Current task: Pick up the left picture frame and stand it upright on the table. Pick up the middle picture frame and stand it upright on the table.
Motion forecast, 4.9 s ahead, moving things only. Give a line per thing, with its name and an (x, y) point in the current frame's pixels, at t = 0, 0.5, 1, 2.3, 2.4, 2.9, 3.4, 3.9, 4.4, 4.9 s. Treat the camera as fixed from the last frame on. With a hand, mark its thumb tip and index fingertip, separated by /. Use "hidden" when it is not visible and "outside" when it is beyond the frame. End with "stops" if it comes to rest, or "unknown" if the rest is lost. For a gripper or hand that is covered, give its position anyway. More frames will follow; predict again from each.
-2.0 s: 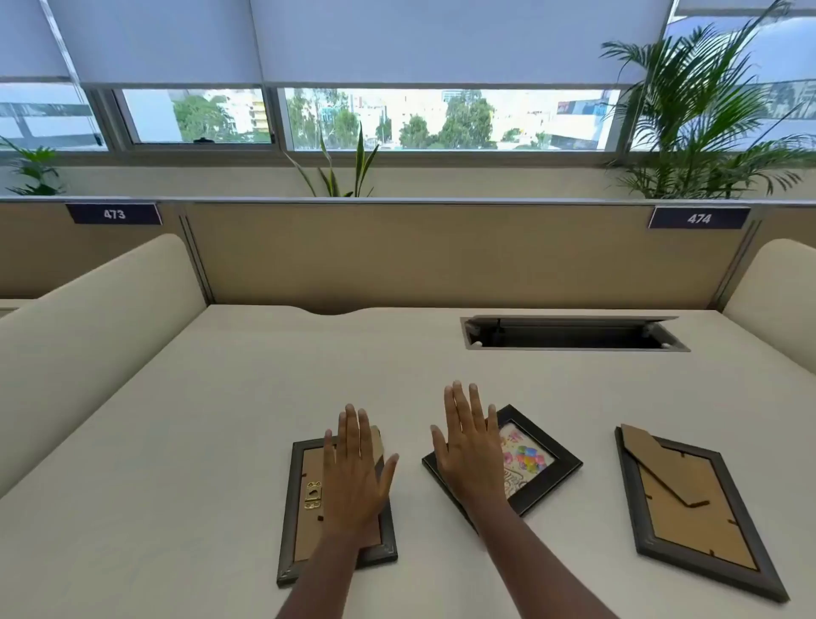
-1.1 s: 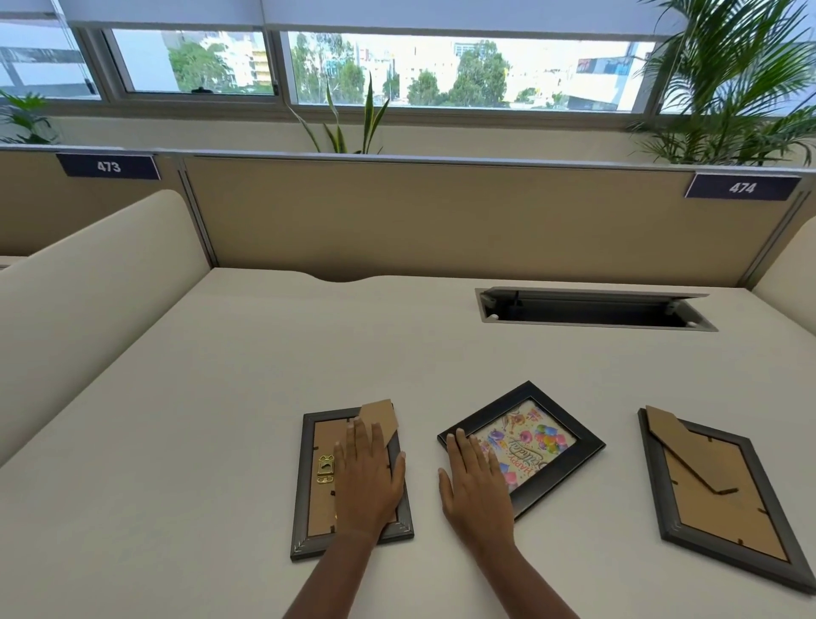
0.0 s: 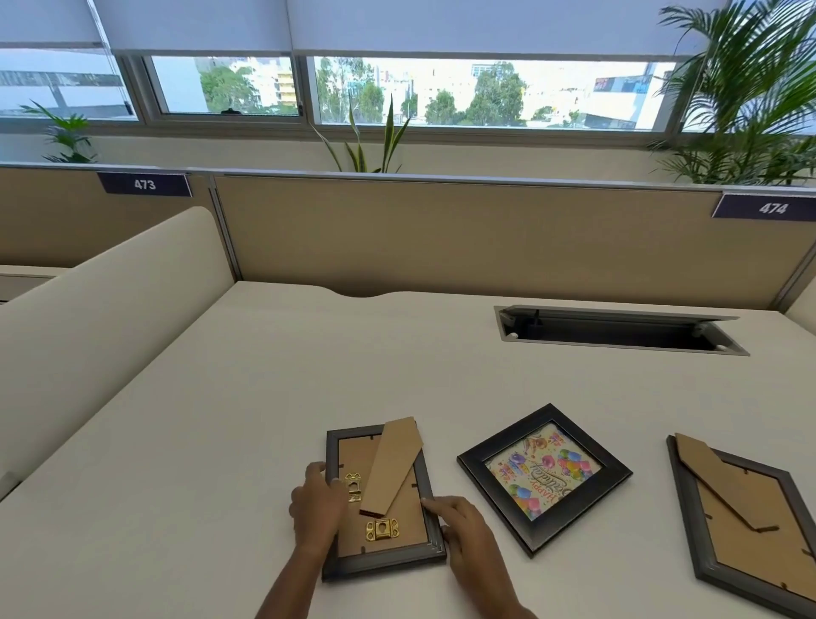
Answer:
black picture frame with flower pot print: (381, 496) (402, 468) (437, 421) (393, 429) (379, 427) (352, 402) (353, 422) (367, 434) stops
left hand: (332, 484)/(323, 469) (354, 459)/(365, 471) (372, 412)/(409, 424) (366, 410)/(370, 402) (349, 402)/(350, 394) (325, 380)/(320, 365) (323, 400)/(317, 383) (333, 408)/(333, 394) (443, 466)/(437, 438) (489, 465)/(478, 435)
right hand: (445, 521)/(424, 484) (453, 475)/(437, 447) (487, 413)/(474, 414) (436, 408)/(427, 410) (421, 409)/(415, 409) (393, 392)/(391, 390) (393, 409)/(391, 409) (408, 427)/(405, 422) (529, 462)/(517, 441) (572, 498)/(606, 482)

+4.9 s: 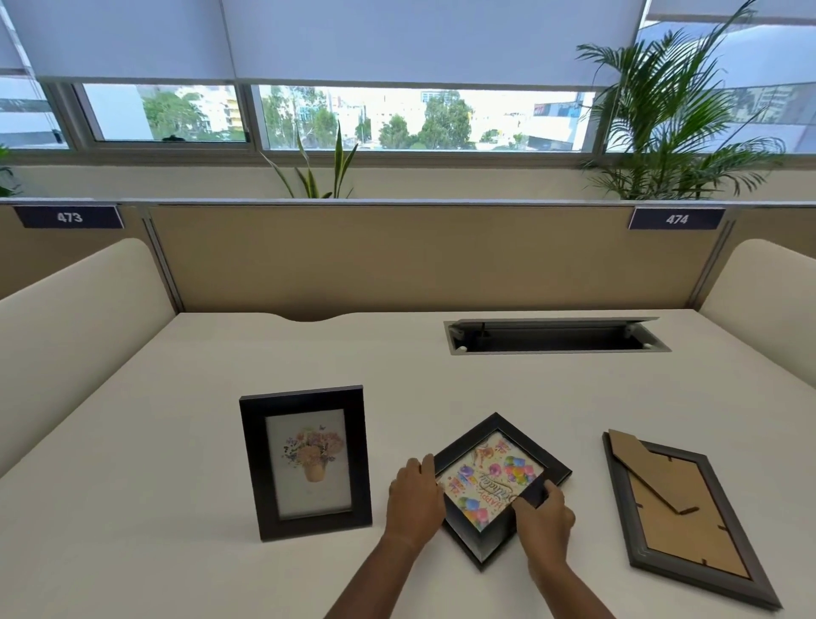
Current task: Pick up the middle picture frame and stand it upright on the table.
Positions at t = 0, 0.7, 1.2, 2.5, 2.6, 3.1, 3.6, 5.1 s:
black picture frame with birthday print: (491, 482) (501, 456) (502, 433) (487, 442) (485, 438) (465, 438) (464, 447) (461, 447)
left hand: (438, 480)/(427, 451) (462, 492)/(436, 491) (451, 443)/(449, 429) (436, 428)/(469, 435) (440, 441)/(456, 442) (418, 457)/(414, 442) (416, 465)/(408, 450) (427, 437)/(446, 435)
right hand: (518, 504)/(549, 484) (523, 483)/(524, 473) (571, 443)/(636, 421) (520, 433)/(510, 430) (518, 433)/(510, 426) (498, 435)/(493, 425) (497, 445)/(492, 432) (491, 445)/(492, 426)

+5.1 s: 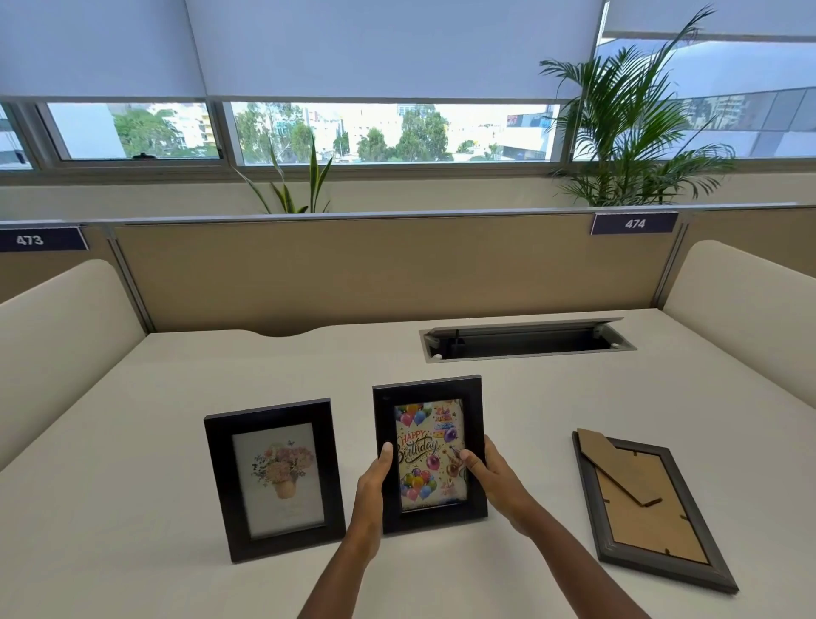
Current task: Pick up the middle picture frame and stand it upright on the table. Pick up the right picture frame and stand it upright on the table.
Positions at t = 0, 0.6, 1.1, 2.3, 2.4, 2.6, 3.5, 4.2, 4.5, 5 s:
brown picture frame with pastel print: (648, 505) (648, 505) (648, 505) (621, 504) (615, 504) (604, 505) (599, 415) (571, 435) (549, 429) (552, 435)
left hand: (395, 446)/(416, 443) (390, 450)/(409, 448) (397, 507)/(371, 499) (572, 511)/(568, 482) (565, 518)/(562, 488) (554, 513)/(550, 485) (523, 417)/(543, 432) (511, 431)/(533, 437) (512, 449)/(506, 441) (514, 457)/(497, 442)
right hand: (461, 450)/(462, 431) (457, 449)/(457, 431) (471, 464)/(475, 440) (667, 513)/(660, 486) (663, 514)/(650, 488) (645, 507)/(627, 494) (635, 419)/(629, 409) (603, 428)/(596, 419) (582, 426)/(576, 414) (582, 433)/(575, 420)

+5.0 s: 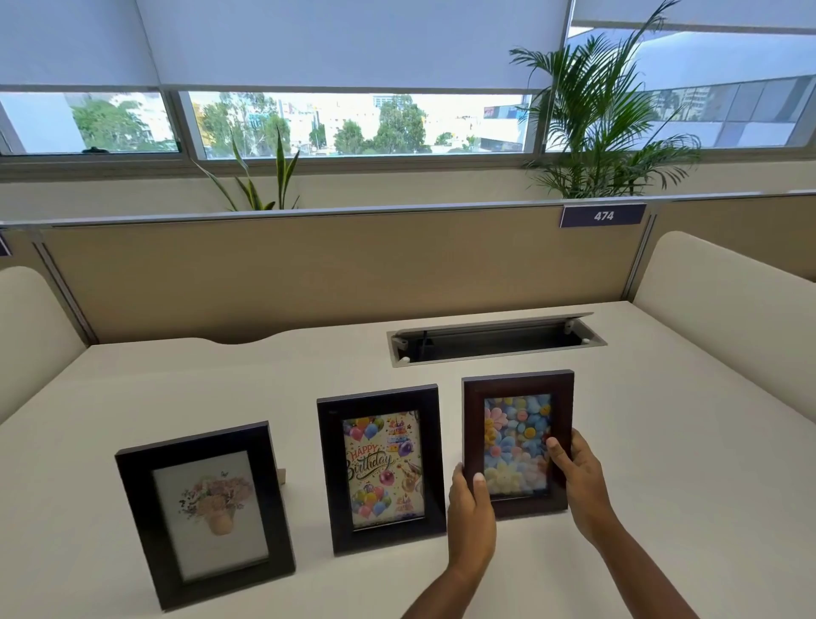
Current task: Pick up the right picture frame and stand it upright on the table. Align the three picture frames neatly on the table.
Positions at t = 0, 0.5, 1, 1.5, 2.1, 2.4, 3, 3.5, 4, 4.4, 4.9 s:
black picture frame with flower pot print: (210, 516) (210, 516) (210, 516) (210, 516) (210, 516) (220, 509) (148, 413) (124, 409) (116, 414) stops
left hand: (476, 472)/(460, 454) (483, 486)/(462, 466) (490, 506)/(460, 479) (366, 448)/(365, 416) (155, 537)/(124, 527) (156, 557)/(160, 545) (95, 455)/(101, 452) (73, 452)/(80, 449) (68, 459)/(74, 455) (70, 463)/(70, 458) (192, 491)/(201, 474)
right hand: (549, 441)/(542, 426) (550, 437)/(544, 420) (561, 437)/(584, 406) (434, 407)/(426, 393) (280, 531)/(302, 481) (286, 540)/(285, 516) (223, 441)/(212, 429) (199, 430)/(192, 413) (193, 433)/(184, 413) (185, 444)/(188, 428) (204, 477)/(185, 460)

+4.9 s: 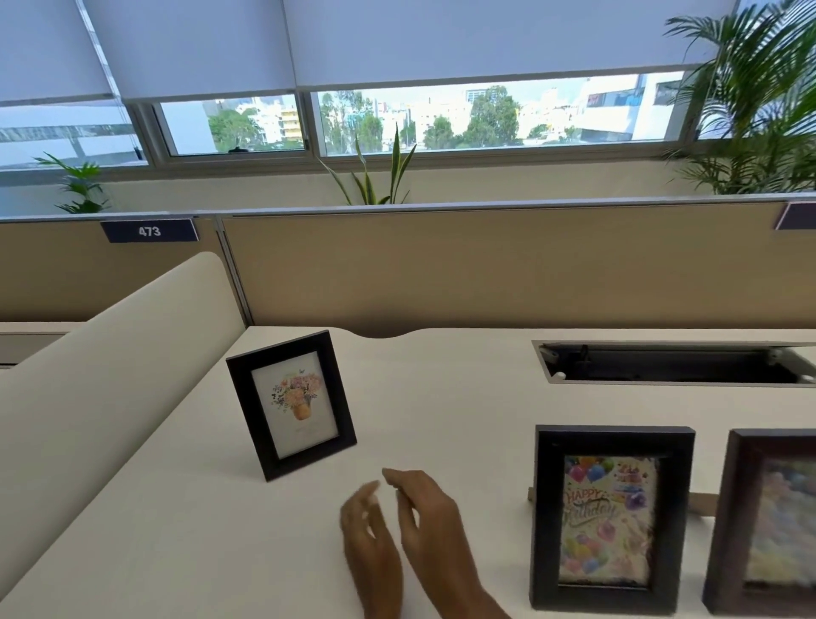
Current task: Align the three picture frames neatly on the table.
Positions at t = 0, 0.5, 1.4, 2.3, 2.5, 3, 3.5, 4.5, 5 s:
black picture frame with birthday print: (608, 522) (607, 521) (505, 445) (399, 376) (397, 374) stops
brown picture frame with pastel print: (780, 525) (780, 525) (780, 525) (780, 525) (780, 525) (780, 525) (780, 525) (780, 525) (746, 508)
left hand: (373, 497)/(379, 480) (530, 524)/(541, 504) (458, 500)/(450, 476) (372, 425)/(358, 412) (373, 421)/(357, 410) (382, 419)/(354, 408) (406, 449)/(369, 442) (713, 560)/(692, 533) (702, 562)/(695, 548)
right hand: (400, 491)/(378, 467) (701, 490)/(680, 450) (566, 472)/(559, 451) (440, 382)/(439, 372) (437, 380)/(436, 371) (432, 378)/(432, 370) (439, 426)/(460, 405) outside outside/(813, 550)

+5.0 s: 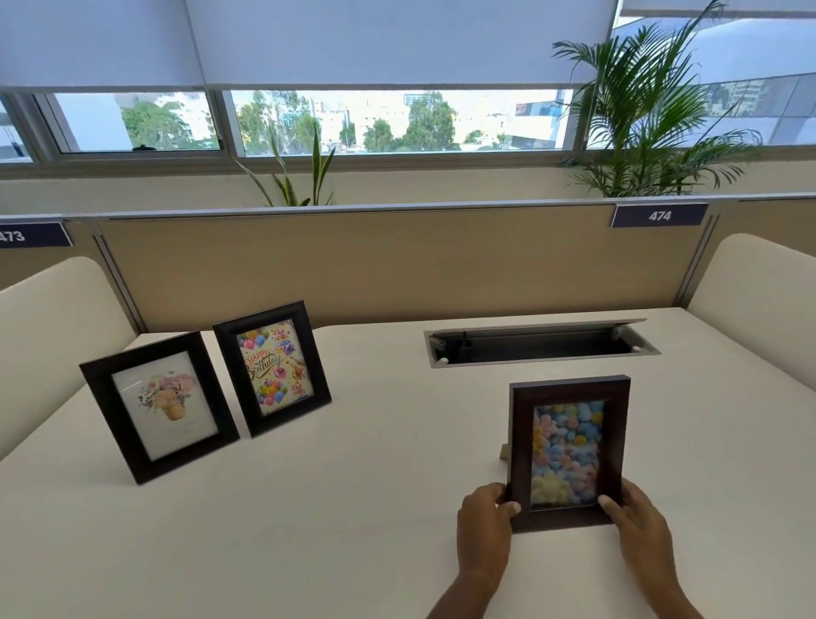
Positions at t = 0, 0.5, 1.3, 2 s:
brown picture frame with pastel print: (567, 454) (435, 384) (375, 346) (377, 342)
left hand: (512, 499)/(512, 489) (393, 423)/(394, 422) (338, 382)/(334, 377) (339, 391)/(338, 385)
right hand: (600, 499)/(603, 479) (467, 410)/(468, 398) (405, 363)/(408, 355) (401, 361)/(408, 354)

